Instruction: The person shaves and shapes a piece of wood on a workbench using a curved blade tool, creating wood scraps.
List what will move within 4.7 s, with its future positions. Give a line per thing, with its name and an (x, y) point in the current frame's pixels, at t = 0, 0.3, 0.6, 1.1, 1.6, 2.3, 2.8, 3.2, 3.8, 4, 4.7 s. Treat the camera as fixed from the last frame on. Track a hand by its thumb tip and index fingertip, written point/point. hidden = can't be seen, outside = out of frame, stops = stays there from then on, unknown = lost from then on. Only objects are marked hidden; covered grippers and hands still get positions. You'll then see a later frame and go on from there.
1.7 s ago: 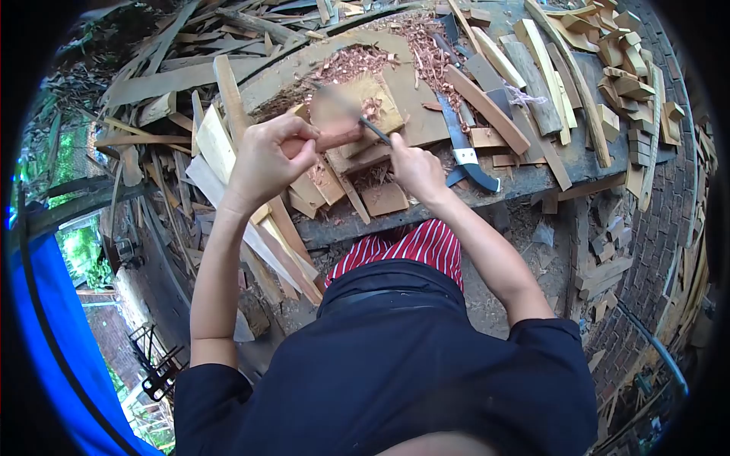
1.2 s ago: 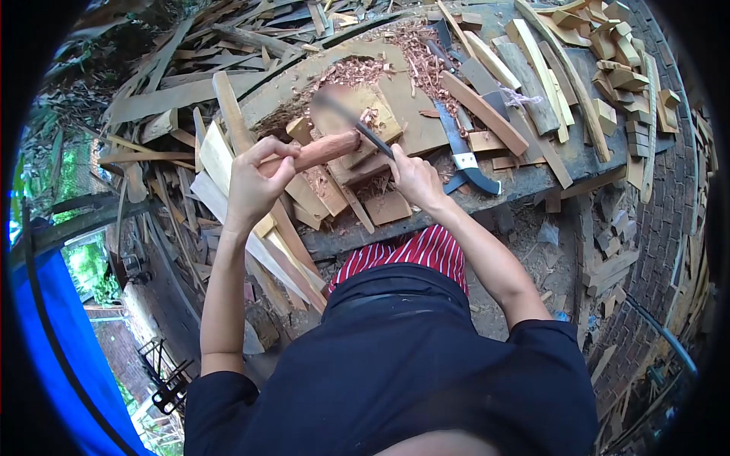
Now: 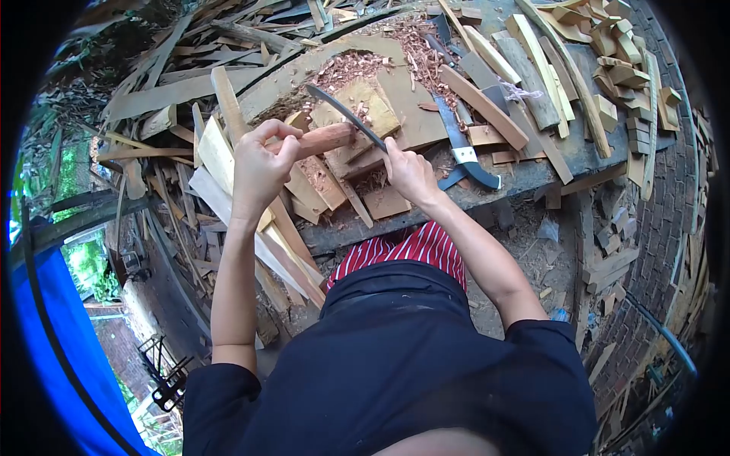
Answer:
curved billhook blade with long wooden handle: (376, 140) (378, 143) (379, 125) (377, 133) (383, 141) (387, 138) (369, 142) (382, 145) (390, 138) (362, 148) (329, 147)
reddish carved wooden stick: (309, 142) (309, 144) (313, 147) (316, 146) (318, 143) (325, 145) (338, 139) (348, 140) (393, 178) (373, 191) (303, 144)
left hand: (289, 137)/(298, 139) (285, 141)/(294, 142) (294, 151)/(298, 147) (294, 154)/(299, 148) (296, 151)/(302, 145) (311, 157)/(312, 145) (328, 146)/(316, 130) (335, 154)/(326, 139) (368, 209)/(356, 185) (304, 160)/(325, 148) (308, 153)/(280, 130)
right hand: (386, 155)/(390, 144) (387, 159)/(392, 145) (383, 143)/(390, 125) (387, 150)/(392, 137) (392, 153)/(398, 147) (394, 151)/(400, 146) (392, 160)/(393, 148) (387, 159)/(384, 149) (378, 166)/(381, 162) (365, 193)/(351, 163) (358, 166)/(354, 142)

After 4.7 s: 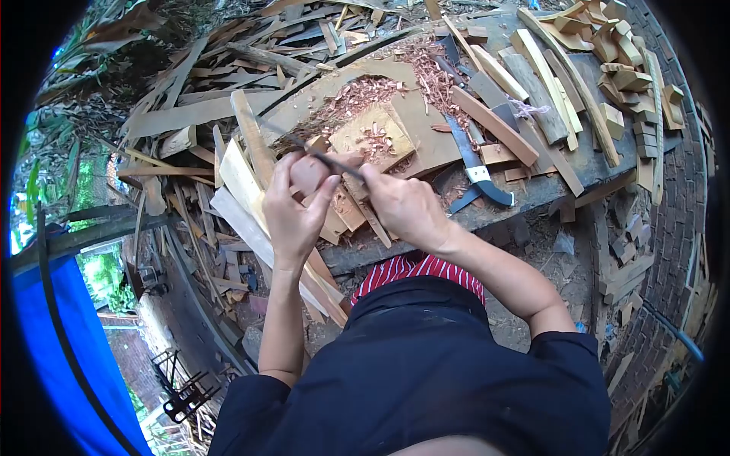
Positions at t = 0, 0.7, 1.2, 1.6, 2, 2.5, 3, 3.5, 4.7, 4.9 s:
curved billhook blade with long wooden handle: (349, 171) (359, 171) (361, 179) (350, 177) (355, 182) (359, 175) (362, 166) (366, 181) (372, 179) (362, 171)
reddish carved wooden stick: (325, 169) (299, 173) (301, 178) (302, 175) (299, 176) (308, 173) (315, 178) (307, 182) (302, 186) (309, 180)
left hand: (330, 177)/(303, 156) (298, 183)/(281, 162) (305, 193)/(282, 173) (310, 188)/(286, 172) (305, 186)/(282, 169) (310, 186)/(288, 169) (306, 203)/(286, 175) (307, 201)/(282, 176) (303, 201)/(278, 184) (310, 198)/(285, 181)
right hand: (377, 190)/(372, 166) (380, 190)/(377, 174) (375, 200)/(378, 182) (369, 202)/(368, 172) (372, 203)/(371, 176) (372, 197)/(372, 165) (365, 190)/(366, 159) (378, 201)/(381, 183) (386, 196)/(390, 182) (374, 194)/(373, 164)

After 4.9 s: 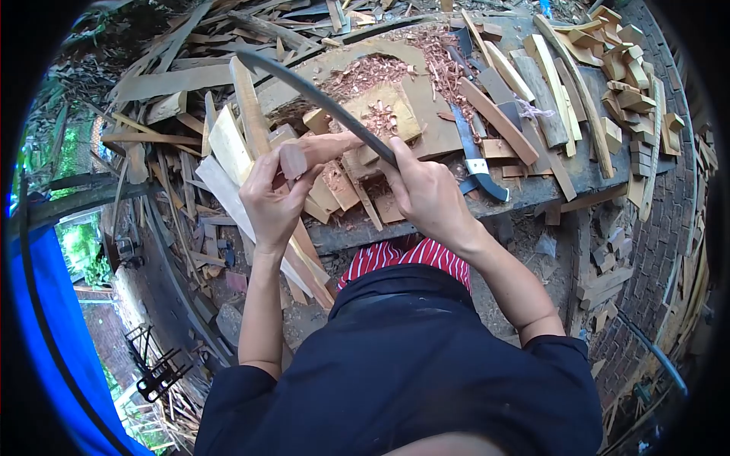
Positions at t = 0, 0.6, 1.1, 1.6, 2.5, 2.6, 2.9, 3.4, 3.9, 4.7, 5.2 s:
curved billhook blade with long wooden handle: (379, 146) (391, 149) (399, 134) (370, 152) (387, 155) (392, 156) (398, 153) (407, 147) (380, 146) (369, 124) (385, 101)
reddish carved wooden stick: (318, 149) (313, 152) (315, 156) (309, 150) (311, 140) (317, 135) (324, 134) (321, 134) (328, 132) (320, 117) (332, 115)
left hand: (317, 168)/(292, 148) (303, 169)/(284, 147) (312, 174)/(287, 148) (317, 157)/(288, 145) (316, 146)/(281, 128) (327, 140)/(290, 108) (336, 145)/(308, 102) (337, 137)/(316, 118) (336, 143)/(314, 124) (329, 125)/(308, 110) (349, 128)/(320, 109)
right hand: (389, 171)/(391, 140) (402, 165)/(405, 155) (410, 151)/(411, 142) (385, 175)/(389, 156) (393, 170)/(398, 158) (400, 174)/(405, 165) (403, 170)/(411, 164) (412, 166)/(420, 157) (391, 169)/(398, 151) (373, 148)/(375, 136) (393, 133)/(399, 101)

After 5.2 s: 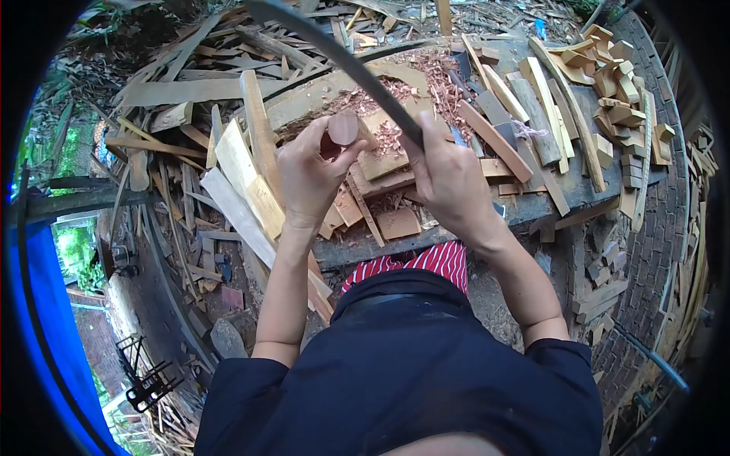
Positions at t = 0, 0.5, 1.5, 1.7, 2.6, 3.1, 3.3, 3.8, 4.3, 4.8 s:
curved billhook blade with long wooden handle: (401, 119) (393, 142) (391, 133) (393, 128) (388, 162) (406, 168) (406, 163) (448, 155) (402, 154) (400, 150)
reddish carved wooden stick: (349, 130) (348, 129) (348, 130) (349, 135) (342, 147) (342, 152) (340, 144) (341, 196) (351, 194) (352, 188)
left hand: (364, 143)/(338, 123) (366, 144)/(339, 125) (341, 145)/(324, 121) (344, 148)/(325, 124) (345, 161)/(323, 143) (332, 168)/(311, 150) (323, 148)/(316, 135) (346, 173)/(359, 165) (358, 185)/(362, 171) (361, 173)/(367, 166)
right hand: (408, 147)/(413, 119) (408, 166)/(408, 139) (399, 156)/(404, 137) (394, 150)/(403, 133) (403, 185)/(406, 169) (411, 180)/(416, 169) (414, 181)/(421, 171) (450, 168)/(456, 162) (409, 171)/(414, 157) (412, 172)/(409, 153)

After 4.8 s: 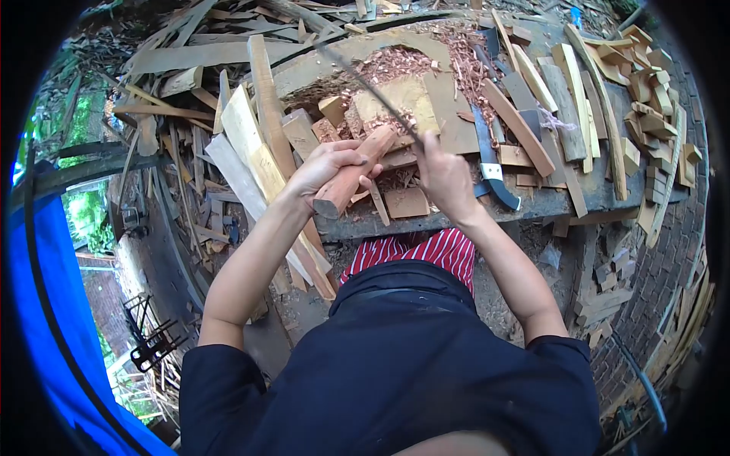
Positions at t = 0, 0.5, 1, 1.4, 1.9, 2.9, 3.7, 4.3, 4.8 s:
curved billhook blade with long wooden handle: (411, 130) (410, 134) (407, 134) (418, 138) (459, 97) (421, 138) (425, 133) (425, 140) (429, 134)
reddish carved wooden stick: (354, 170) (347, 157) (340, 158) (344, 154) (348, 190) (362, 167) (355, 165) (363, 167) (365, 172)
left hand: (363, 154)/(373, 146) (359, 141)/(367, 134) (347, 148)/(362, 134) (348, 137)/(365, 134) (319, 238)/(348, 169) (367, 147)/(385, 152) (360, 144)/(381, 151) (380, 148)/(388, 146) (389, 155)/(393, 145)
right hand: (422, 156)/(421, 134) (422, 151)/(427, 144) (418, 151)/(425, 147) (421, 151)/(424, 155) (444, 107)/(455, 97) (431, 160)/(436, 142) (429, 150)/(436, 135) (436, 160)/(439, 142) (437, 156)/(441, 140)

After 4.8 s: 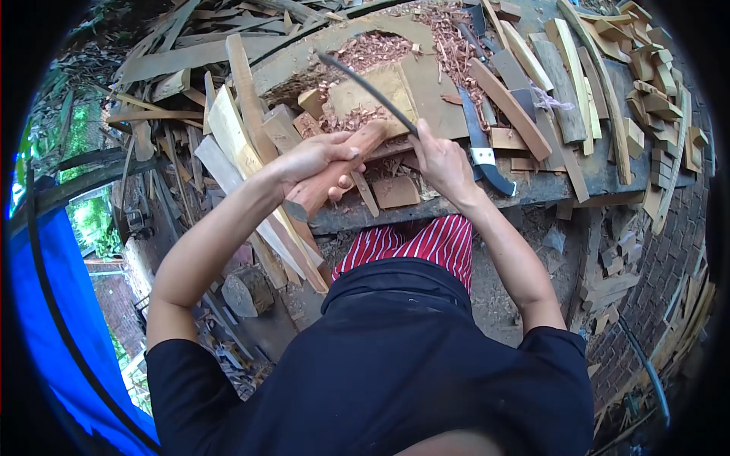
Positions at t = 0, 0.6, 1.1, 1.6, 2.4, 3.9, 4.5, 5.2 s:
curved billhook blade with long wooden handle: (406, 122) (400, 133) (405, 119) (400, 113) (401, 114) (394, 135) (382, 139) (383, 146)
reddish carved wooden stick: (335, 169) (337, 176) (323, 159) (322, 160) (321, 164) (324, 172) (330, 173) (332, 176)
left hand: (356, 150)/(366, 138) (361, 161)/(365, 142) (344, 151)/(346, 128) (338, 147)/(344, 133) (339, 156)/(344, 132) (332, 154)/(344, 144) (348, 149)/(353, 149) (353, 148)/(356, 147)
right hand: (416, 145)/(419, 128) (414, 149)/(417, 134) (412, 137)/(417, 121) (403, 133)/(413, 119) (404, 136)/(415, 126) (406, 156)/(411, 142) (408, 164)/(402, 137) (413, 170)/(407, 150)

